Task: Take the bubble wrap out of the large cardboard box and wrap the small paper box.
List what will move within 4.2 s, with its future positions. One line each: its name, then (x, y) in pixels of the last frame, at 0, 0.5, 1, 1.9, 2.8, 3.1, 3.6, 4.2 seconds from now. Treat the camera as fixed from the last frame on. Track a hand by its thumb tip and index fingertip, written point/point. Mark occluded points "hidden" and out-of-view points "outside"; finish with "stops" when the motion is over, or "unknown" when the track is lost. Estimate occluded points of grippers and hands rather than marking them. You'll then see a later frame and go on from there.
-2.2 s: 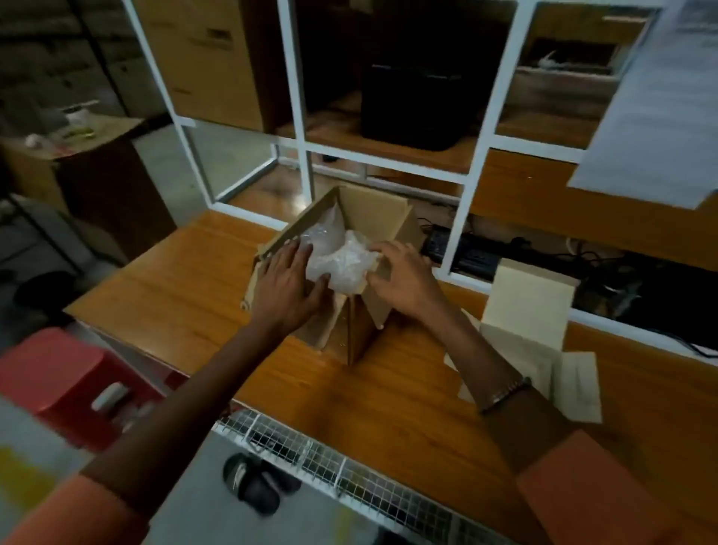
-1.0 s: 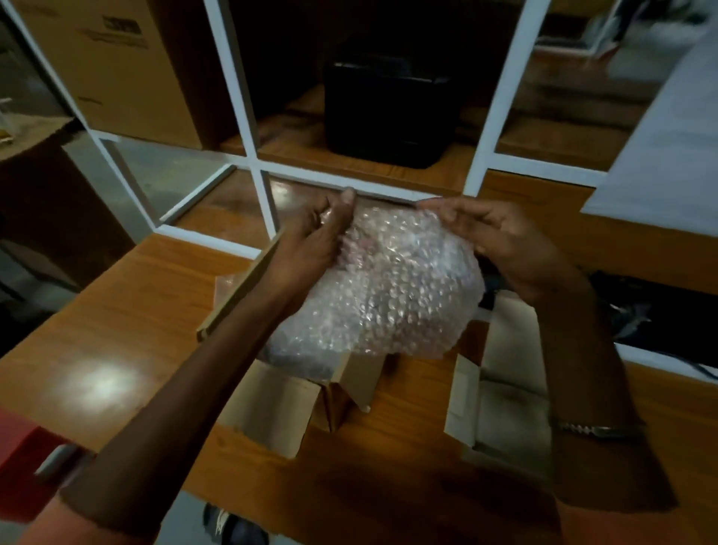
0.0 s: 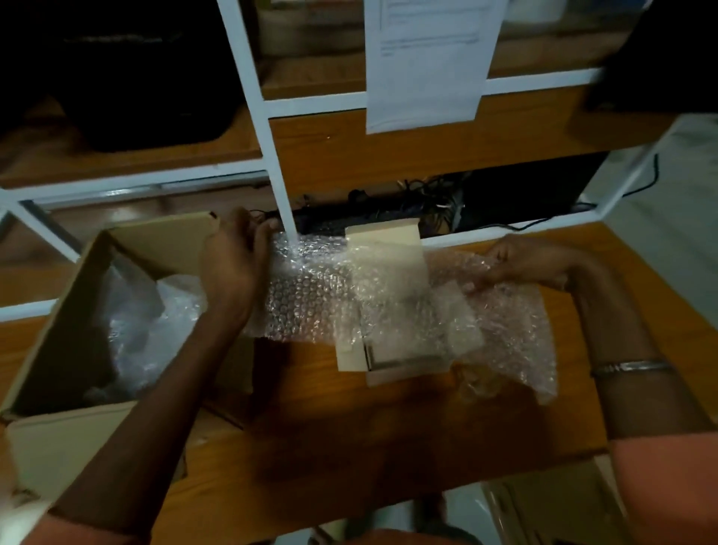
bubble wrap sheet: (393, 309) (422, 335) (409, 333) (401, 323) (398, 325) (396, 328) (389, 330) (404, 326)
left hand: (270, 219)/(261, 233) (343, 295)/(327, 286) (403, 362)/(385, 327) (384, 350)/(382, 325) (377, 336)/(386, 318) (378, 337)/(388, 318) (334, 297)/(321, 286) (154, 310)/(127, 295)
right hand: (470, 288)/(474, 291) (428, 293)/(419, 269) (436, 346)/(419, 306) (432, 337)/(422, 324) (429, 333)/(411, 313) (429, 339)/(403, 317) (426, 341)/(406, 320) (187, 273)/(196, 280)

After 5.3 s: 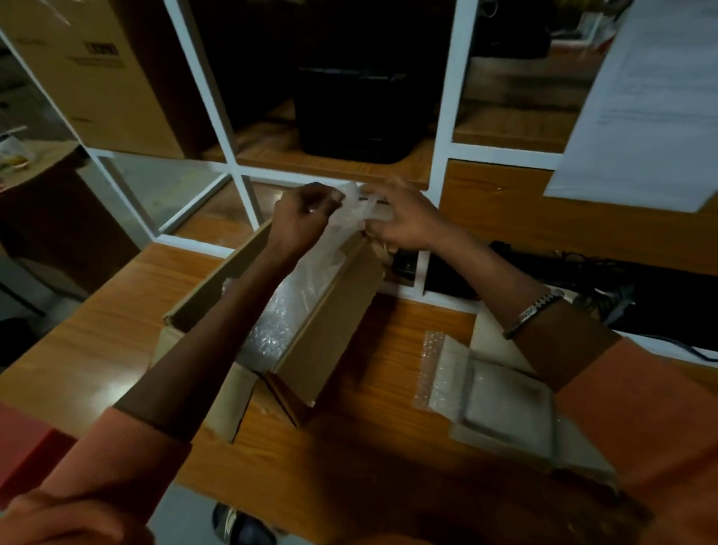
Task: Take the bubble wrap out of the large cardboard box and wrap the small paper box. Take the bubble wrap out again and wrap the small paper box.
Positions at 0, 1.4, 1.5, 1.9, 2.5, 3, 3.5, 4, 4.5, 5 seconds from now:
bubble wrap sheet: (317, 261) (549, 268) (546, 289) (496, 386) (505, 404) (501, 399) (494, 393) (494, 390) (492, 398) (492, 398)
bubble wrap sheet: hidden (310, 297) (310, 297) (310, 297) (310, 297) (310, 297) (310, 297) (310, 297) (310, 297) (262, 295)
left hand: (337, 194)/(341, 200) (476, 274)/(471, 266) (448, 305)/(454, 285) unknown
right hand: (360, 224)/(360, 184) (691, 248)/(684, 247) (685, 272)/(677, 270) (637, 394)/(625, 370) (578, 406)/(577, 366) (533, 444)/(517, 400) (513, 435)/(496, 389) (532, 424)/(507, 405) (392, 266)/(382, 256) (291, 266)/(297, 262)

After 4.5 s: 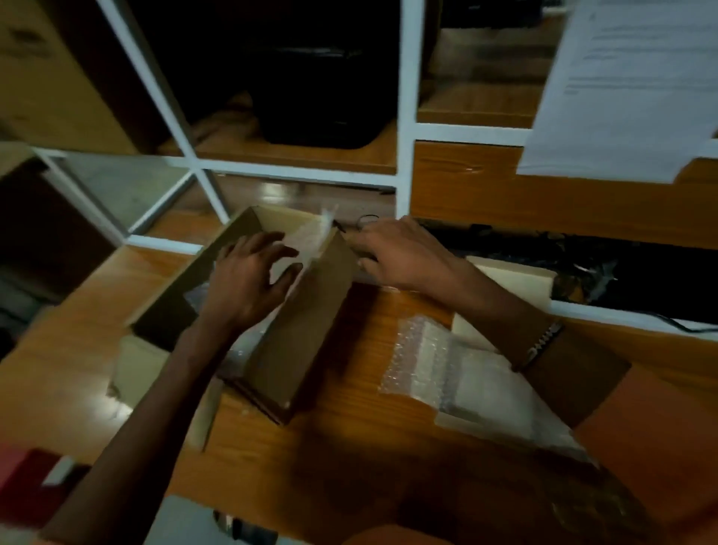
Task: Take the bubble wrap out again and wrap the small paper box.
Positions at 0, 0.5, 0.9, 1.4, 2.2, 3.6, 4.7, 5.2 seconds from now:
bubble wrap sheet: (256, 320) (218, 299) (226, 277) (268, 234) (302, 197) (502, 388) (508, 390) (502, 397)
left hand: (297, 268)/(294, 254) (227, 292)/(213, 261) (263, 256)/(252, 232) (251, 222)/(246, 240) (283, 146)/(269, 155) (445, 329)/(450, 303) (440, 345)/(422, 295) (464, 410)/(476, 356)
right hand: (361, 258)/(351, 248) (257, 263)/(263, 259) (288, 248)/(284, 230) (367, 196)/(369, 189) (325, 272)/(326, 223) (568, 375)/(554, 354) (572, 360)/(574, 331) (531, 423)/(509, 370)

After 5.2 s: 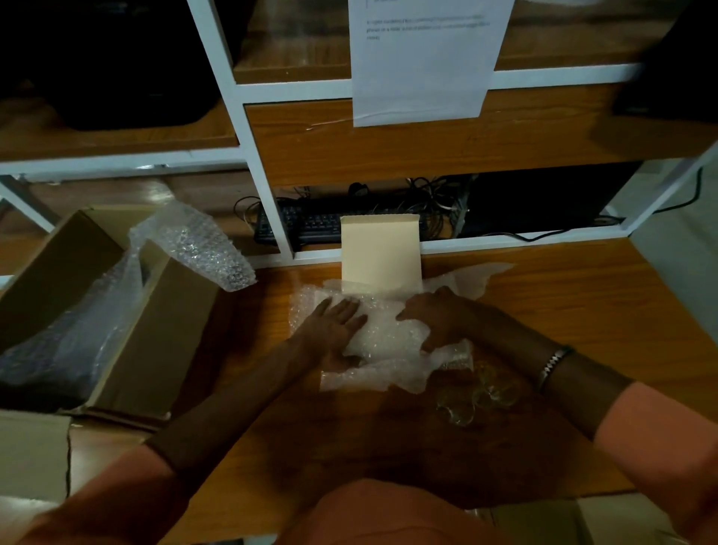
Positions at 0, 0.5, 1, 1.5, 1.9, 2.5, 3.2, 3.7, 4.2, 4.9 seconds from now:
bubble wrap sheet: (118, 292) (118, 292) (118, 292) (118, 292) (118, 292) (118, 292) (118, 292) (118, 292) (176, 249) (359, 265)
left hand: (364, 359)/(366, 308) (378, 353)/(364, 316) (375, 359)/(364, 308) (368, 358)/(361, 314) (363, 348)/(359, 325) (363, 358)/(370, 306) (367, 355)/(359, 317) (306, 287)/(304, 269) (139, 282)/(121, 255) (268, 254)/(271, 251)
right hand: (420, 352)/(397, 312) (401, 343)/(391, 318) (414, 342)/(387, 315) (419, 347)/(389, 312) (411, 349)/(393, 325) (400, 359)/(403, 312) (400, 354)/(405, 318) (317, 271)/(310, 250) (183, 231)/(185, 215) (449, 237)/(436, 246)

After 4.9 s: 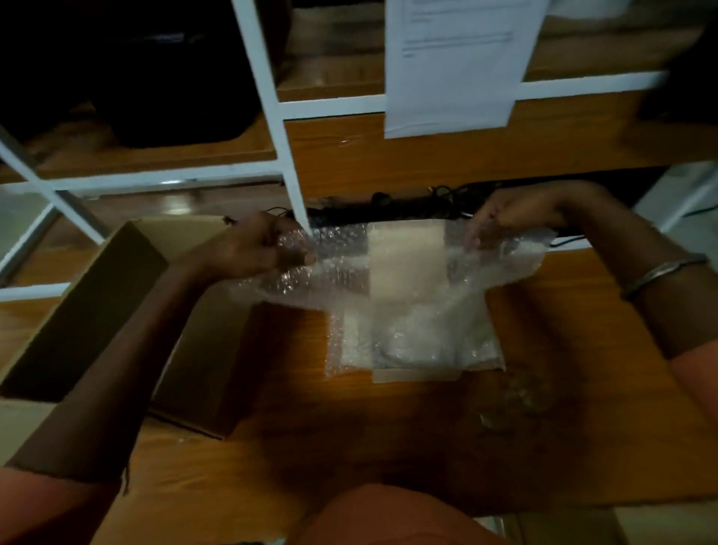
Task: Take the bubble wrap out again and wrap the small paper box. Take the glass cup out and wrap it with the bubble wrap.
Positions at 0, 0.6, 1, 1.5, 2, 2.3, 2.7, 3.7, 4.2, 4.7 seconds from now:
bubble wrap sheet: (393, 270) (421, 336) (416, 337) (415, 334) (410, 333) (412, 333) (417, 332) (459, 349) stops
clear glass cup: (497, 414) (497, 414) (497, 414) (497, 414) (497, 414) (497, 414) (497, 414) (487, 419) (344, 401) (93, 360)
left hand: (309, 259)/(311, 256) (358, 302)/(351, 286) (389, 357)/(388, 333) (398, 354)/(391, 331) (397, 365)/(387, 323) (394, 357)/(385, 328) (395, 352)/(387, 330) (394, 429)/(383, 397) (358, 395)/(350, 365) (103, 357)/(86, 339)
right hand: (480, 241)/(467, 250) (461, 281)/(455, 259) (441, 358)/(419, 324) (435, 358)/(421, 329) (439, 363)/(417, 331) (422, 345)/(416, 324) (433, 349)/(418, 329) (491, 439)/(472, 398) (337, 365)/(348, 366) (158, 308)/(165, 300)

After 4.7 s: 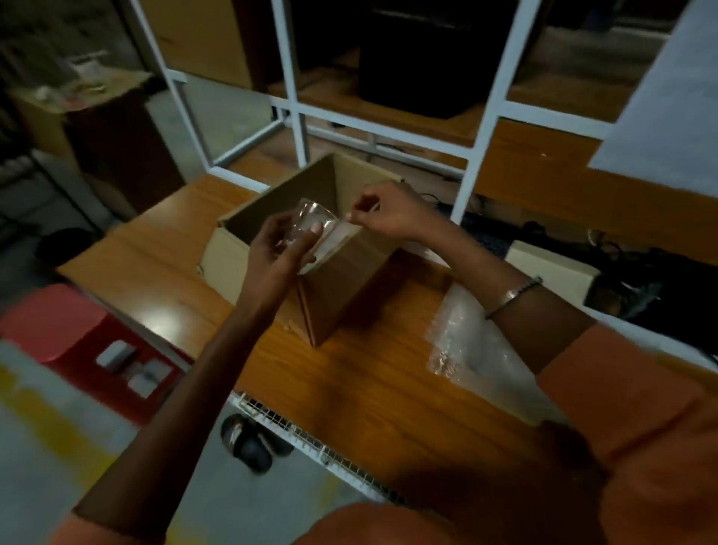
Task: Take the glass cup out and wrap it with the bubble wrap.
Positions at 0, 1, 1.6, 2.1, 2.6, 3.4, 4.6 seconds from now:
bubble wrap sheet: (333, 239) (451, 216) (495, 385) (533, 340) (573, 304) (583, 291) (529, 309)
clear glass cup: (311, 225) (407, 208) (497, 321) (526, 305) (547, 285) (569, 258) (536, 262)
left hand: (317, 226)/(305, 212) (406, 196)/(417, 206) (503, 335)/(494, 317) (535, 313)/(523, 294) (545, 272)/(548, 280) (560, 259)/(541, 257) (549, 250)/(554, 250)
right hand: (347, 217)/(350, 215) (488, 180)/(476, 185) (549, 321)/(527, 328) (543, 330)/(537, 299) (557, 293)/(559, 253) (615, 278)/(619, 241) (577, 300)/(560, 295)

